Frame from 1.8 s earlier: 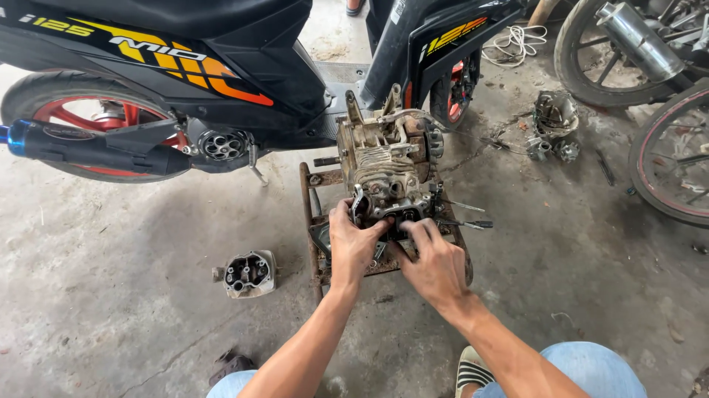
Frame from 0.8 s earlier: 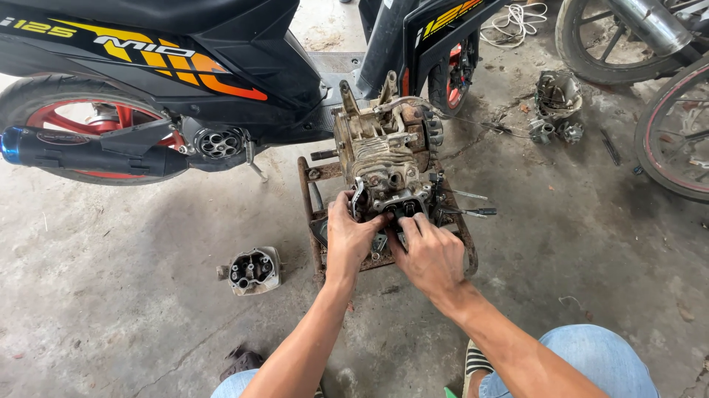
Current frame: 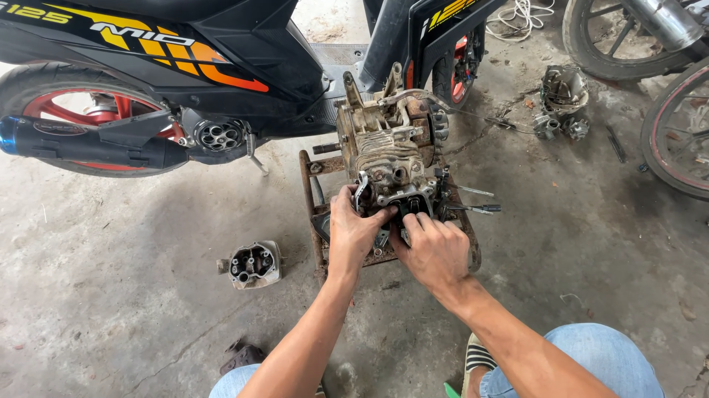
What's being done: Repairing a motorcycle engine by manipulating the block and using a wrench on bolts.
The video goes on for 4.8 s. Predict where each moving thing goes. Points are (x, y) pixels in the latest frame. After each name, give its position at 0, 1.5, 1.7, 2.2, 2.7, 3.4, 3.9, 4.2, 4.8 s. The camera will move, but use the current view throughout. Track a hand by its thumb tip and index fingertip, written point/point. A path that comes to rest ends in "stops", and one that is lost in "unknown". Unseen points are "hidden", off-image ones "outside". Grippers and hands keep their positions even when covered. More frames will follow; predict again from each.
right hand: (391, 230)/(410, 225) (396, 225)/(410, 216) (395, 225)/(411, 213) (397, 228)/(413, 214) (402, 230)/(410, 209) (400, 233)/(406, 206) (402, 231)/(408, 214) (462, 195)/(463, 197) (439, 114)/(435, 123)

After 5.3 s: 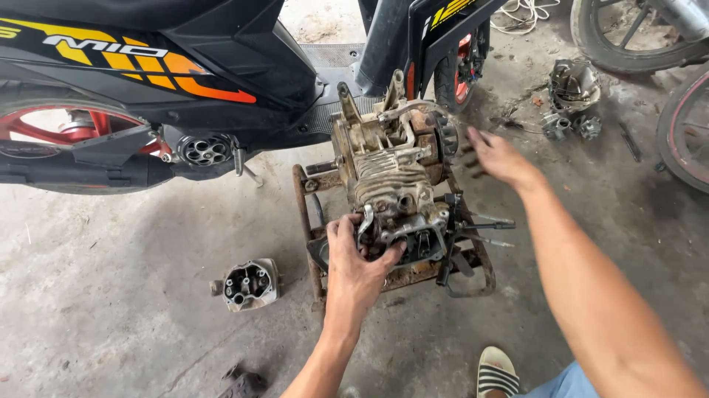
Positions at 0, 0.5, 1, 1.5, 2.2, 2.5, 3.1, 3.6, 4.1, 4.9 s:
right hand: (462, 142)/(459, 150) (425, 270)/(429, 253) (402, 258)/(408, 247) (399, 263)/(408, 246) (509, 186)/(510, 212) (465, 151)/(462, 153) (445, 120)/(440, 134) (445, 127)/(448, 147) (451, 123)/(451, 123) (443, 121)/(443, 144)

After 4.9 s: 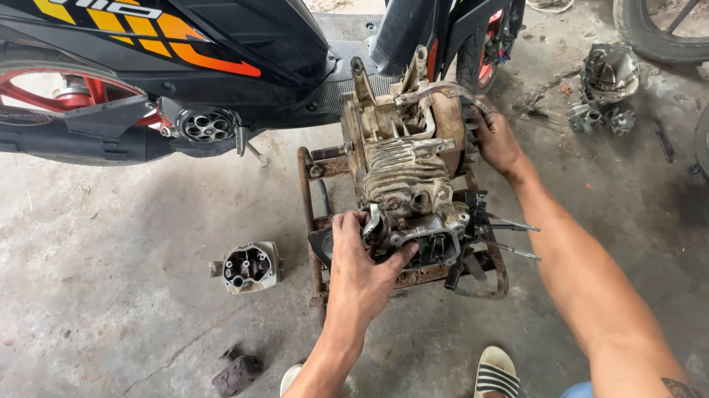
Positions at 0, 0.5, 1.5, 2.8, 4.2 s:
rusty finned engine flywheel: (455, 134) (455, 131) (454, 129) (450, 127) (474, 142)
left hand: (418, 247)/(375, 224) (421, 246)/(376, 224) (421, 243)/(383, 226) (431, 225)/(386, 214) (428, 242)/(387, 222)
right hand: (472, 103)/(468, 129) (465, 103)/(458, 112) (468, 91)/(455, 122) (464, 97)/(456, 125) (419, 258)/(429, 247)

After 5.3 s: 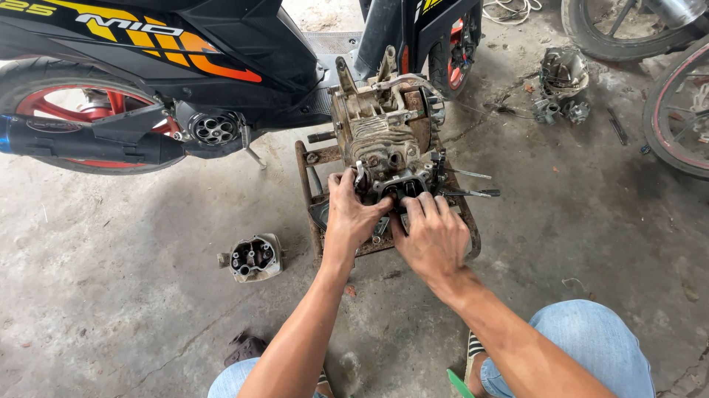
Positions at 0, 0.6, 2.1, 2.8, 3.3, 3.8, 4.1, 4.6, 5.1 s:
right hand: (387, 213)/(405, 203) (395, 214)/(402, 205) (385, 218)/(403, 207) (395, 215)/(406, 202) (389, 218)/(403, 202) (405, 201)/(411, 199) (392, 202)/(405, 198) (393, 197)/(400, 196) (390, 196)/(401, 202)

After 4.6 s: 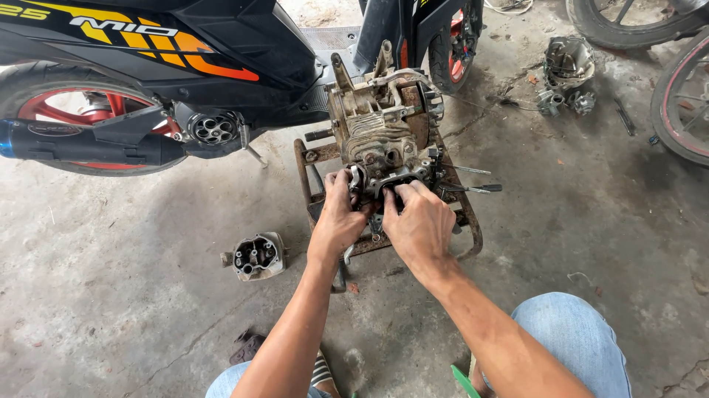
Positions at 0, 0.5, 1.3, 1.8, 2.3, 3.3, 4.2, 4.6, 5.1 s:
left hand: (379, 204)/(365, 180) (376, 203)/(362, 179) (372, 203)/(361, 181) (395, 190)/(360, 177) (396, 189)/(363, 178) (391, 189)/(360, 178) (391, 191)/(359, 181) (389, 193)/(357, 181) (395, 198)/(362, 186)
right hand: (385, 194)/(392, 193) (383, 194)/(394, 199) (382, 194)/(391, 200) (390, 220)/(401, 208) (385, 212)/(399, 200) (386, 212)/(398, 206) (383, 213)/(397, 210) (400, 224)/(421, 226) (472, 161)/(476, 176)

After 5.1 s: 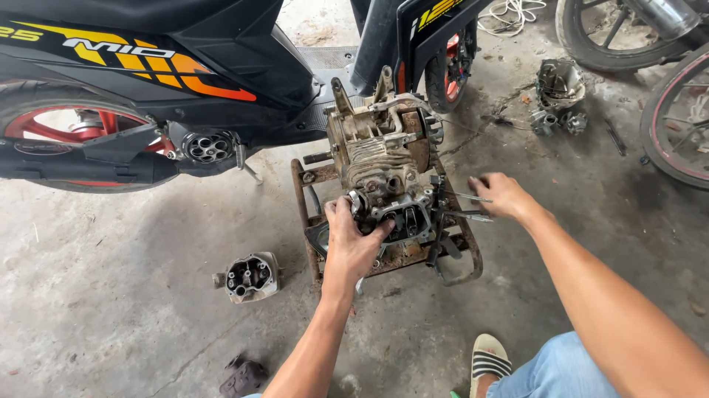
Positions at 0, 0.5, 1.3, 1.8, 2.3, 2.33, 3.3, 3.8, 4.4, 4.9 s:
right hand: (474, 182)/(477, 196) (446, 121)/(444, 107) (440, 126)/(432, 114) (430, 115)/(425, 109) (428, 118)/(423, 113) (433, 120)/(426, 114) (434, 119)/(425, 115) (430, 123)/(423, 115) (433, 118)/(424, 114) (435, 117)/(425, 113)

